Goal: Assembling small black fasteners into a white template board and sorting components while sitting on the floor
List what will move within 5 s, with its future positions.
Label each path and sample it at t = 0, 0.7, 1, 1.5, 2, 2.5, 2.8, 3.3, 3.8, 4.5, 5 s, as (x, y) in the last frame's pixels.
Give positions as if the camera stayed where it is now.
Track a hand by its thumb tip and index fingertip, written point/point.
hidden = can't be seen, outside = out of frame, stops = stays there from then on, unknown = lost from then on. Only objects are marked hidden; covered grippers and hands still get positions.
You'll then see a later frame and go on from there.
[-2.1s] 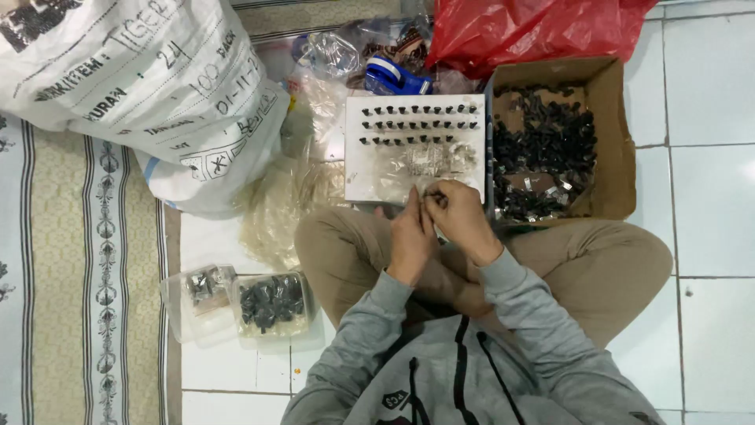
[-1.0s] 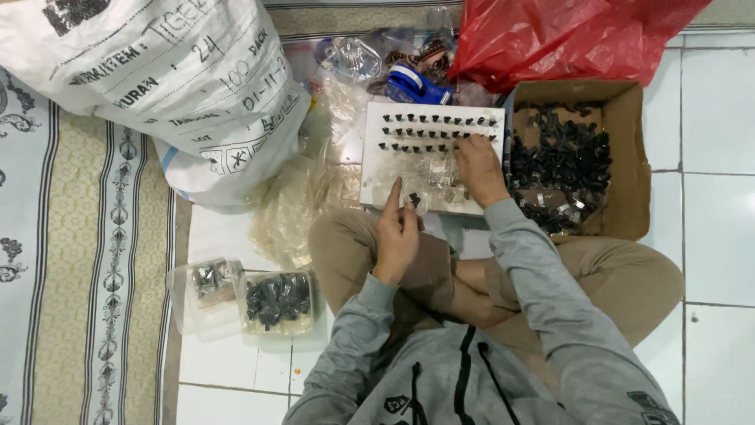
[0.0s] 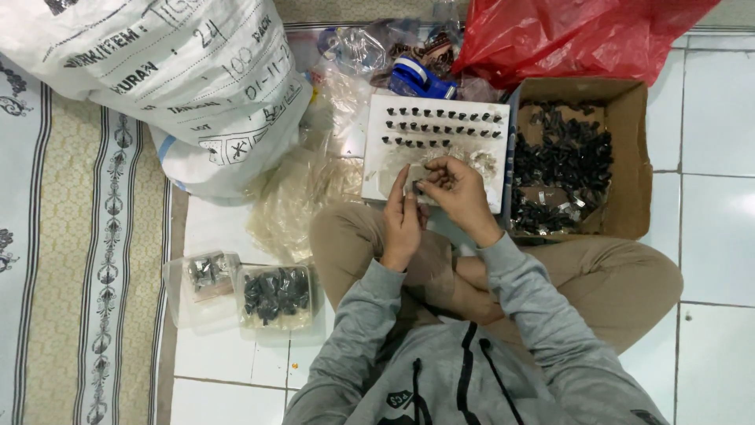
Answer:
small clear plastic bag: (413, 183) (407, 183) (409, 184) (409, 179) (408, 185) (408, 185) (403, 182) (400, 176) (399, 175) (378, 178) (396, 171)
pair of small black fasteners: (439, 143) (439, 143) (439, 143) (437, 144) (407, 172) (409, 186) hidden hidden hidden hidden hidden
pair of small black fasteners: (414, 143) (414, 143) (414, 143) (414, 143) (414, 143) (414, 143) (414, 145) (410, 149) (403, 174) hidden hidden
pair of small black fasteners: (392, 141) (392, 141) (392, 141) (392, 141) (392, 141) (392, 141) (392, 141) (392, 141) (392, 141) (390, 140) (412, 137)
left hand: (407, 194)/(406, 168) (398, 191)/(392, 183) (393, 193)/(388, 180) (396, 185)/(393, 181) (393, 174)/(394, 172) (384, 180)/(389, 179) (379, 177)/(382, 176) (378, 170)/(382, 170) (392, 176)/(396, 173) (347, 172)/(350, 171) (372, 166)/(375, 167)
right hand: (421, 186)/(427, 164) (412, 196)/(409, 178) (443, 164)/(450, 148) (436, 148)/(433, 144) (413, 178)/(407, 171) (431, 169)/(424, 162) (418, 156)/(416, 142) (412, 154)/(411, 144) (410, 182)/(407, 177) (396, 153)/(389, 134) (412, 145)/(413, 132)

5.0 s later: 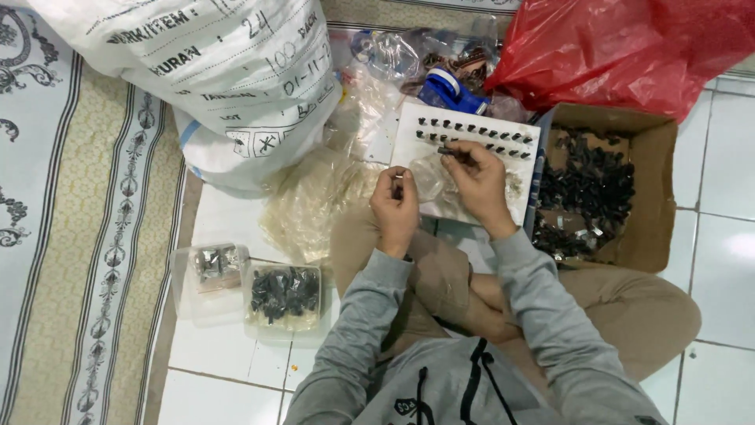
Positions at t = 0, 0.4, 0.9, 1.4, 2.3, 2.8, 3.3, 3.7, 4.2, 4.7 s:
small clear plastic bag: (427, 182) (428, 190) (444, 190) (468, 202) (458, 190) (465, 185) (479, 185) (479, 194) (472, 191) (465, 186)
pair of small black fasteners: (447, 150) (430, 188) (438, 185) hidden hidden hidden hidden hidden hidden hidden
left hand: (404, 174)/(406, 176) (414, 180)/(418, 178) (417, 177)/(419, 176) (457, 198)/(460, 198) (449, 201)/(449, 193) (457, 186)/(455, 188) (468, 188)/(462, 188) (467, 181)/(465, 187) (465, 191)/(466, 197) (452, 191)/(449, 194)
right hand: (446, 157)/(449, 145) (425, 193)/(420, 177) (472, 204)/(472, 196) (470, 198)/(473, 184) (459, 201)/(469, 168) (481, 192)/(480, 168) (516, 159)/(514, 150) (483, 178)/(484, 169) (476, 190)/(477, 173) (472, 200)/(474, 178)

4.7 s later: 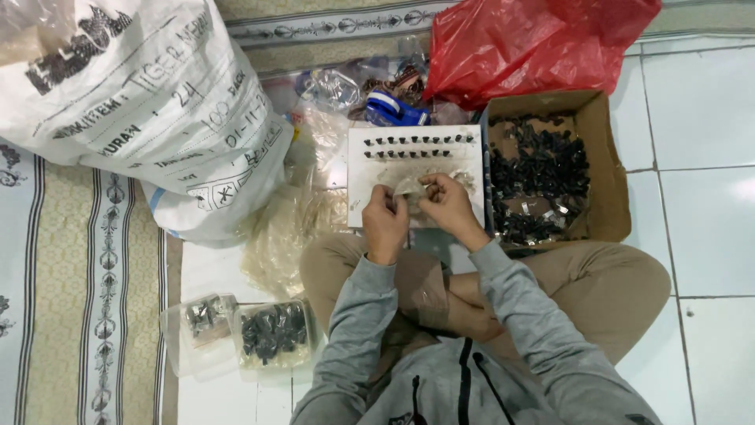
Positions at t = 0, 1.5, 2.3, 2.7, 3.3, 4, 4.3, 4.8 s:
small clear plastic bag: (410, 191) (409, 192) (402, 190) (396, 187) (400, 189) (401, 184) (398, 190) (391, 189)
left hand: (396, 198)/(395, 202) (401, 185)/(405, 184) (386, 190)/(387, 191) (377, 194)/(372, 183) (388, 197)/(379, 181) (386, 174)/(384, 169) (386, 177)/(386, 171) (373, 188)/(373, 184)
right hand: (423, 203)/(421, 182) (410, 185)/(413, 172) (415, 182)/(417, 173) (412, 188)/(408, 174) (427, 164)/(432, 156) (416, 165)/(416, 156) (394, 189)/(386, 178) (407, 170)/(405, 158)

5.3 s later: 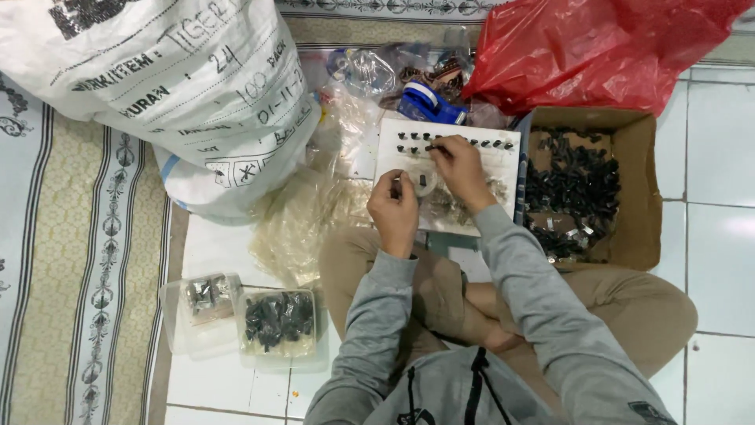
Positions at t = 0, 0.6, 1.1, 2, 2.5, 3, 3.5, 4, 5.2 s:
small clear plastic bag: (422, 183) (423, 187) (412, 185) (416, 181) (424, 186) (431, 190) (457, 189) (459, 189) (451, 182)
left hand: (403, 176)/(404, 174) (404, 179)/(407, 178) (392, 187)/(394, 177) (396, 168)/(396, 163) (407, 177)/(410, 171) (427, 203)/(417, 175) (440, 179)/(438, 166) (446, 177)/(442, 167) (432, 175)/(433, 167)
right hand: (432, 149)/(431, 144) (433, 177)/(428, 158) (427, 154)/(428, 147) (428, 161)/(430, 149) (427, 183)/(428, 161) (443, 185)/(444, 175) (496, 148)/(499, 136) (472, 172)/(470, 161) (478, 148)/(479, 139)

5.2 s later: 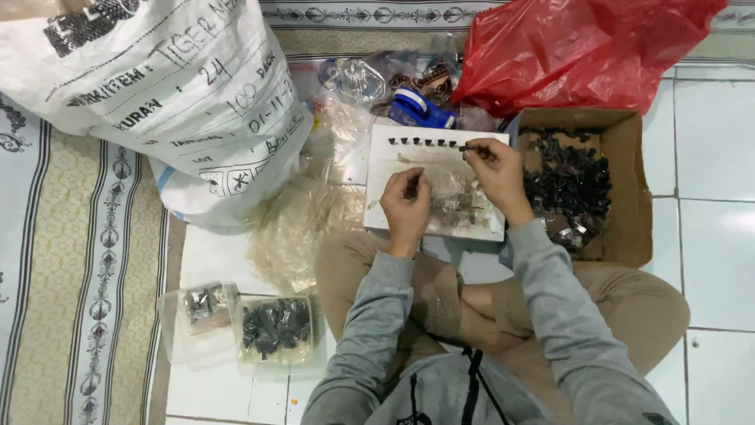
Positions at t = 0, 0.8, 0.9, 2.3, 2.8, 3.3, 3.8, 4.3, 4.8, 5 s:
small clear plastic bag: (441, 185) (428, 184) (427, 184) (419, 182) (419, 180) (420, 188) (409, 181) (411, 177) (416, 186) (413, 184)
left hand: (422, 179)/(422, 171) (406, 179)/(406, 171) (404, 179)/(404, 171) (394, 180)/(394, 173) (395, 176)/(395, 168) (403, 176)/(406, 169) (388, 180)/(387, 173) stops
right hand: (467, 152)/(468, 143) (461, 157)/(462, 142) (452, 153)/(456, 133) (437, 154)/(439, 136) (431, 144)/(428, 136) (421, 188)/(413, 174) (416, 145)/(412, 129) (418, 139)/(417, 132) (413, 182)/(406, 167) (426, 167)/(421, 151)

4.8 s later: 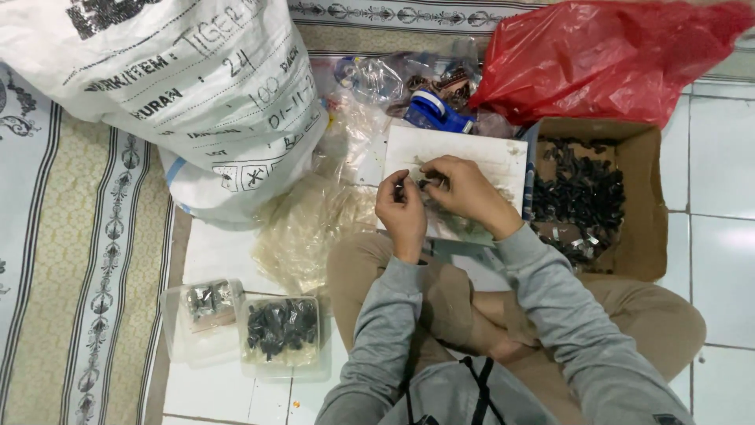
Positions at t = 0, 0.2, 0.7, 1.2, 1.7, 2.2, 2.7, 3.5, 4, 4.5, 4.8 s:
small clear plastic bag: (431, 191) (428, 190) (443, 199) (453, 182) (464, 193) (459, 189) (460, 192) (459, 191) (469, 192) (466, 190) (460, 188)
left hand: (406, 180)/(406, 174) (405, 183)/(406, 177) (430, 200)/(430, 191) (451, 217)/(450, 197) (471, 213)/(475, 193) (462, 229)/(457, 229) (457, 231)/(461, 228) (453, 208)/(450, 194) (467, 177)/(462, 163) (455, 158)/(451, 140) (458, 172)/(450, 150)
right hand: (428, 188)/(421, 172) (441, 172)/(436, 157) (444, 198)/(444, 193) (477, 211)/(475, 193) (485, 223)/(479, 217) (482, 229)/(489, 227) (478, 236)/(486, 234) (472, 232)/(463, 220) (473, 246)/(467, 223) stops

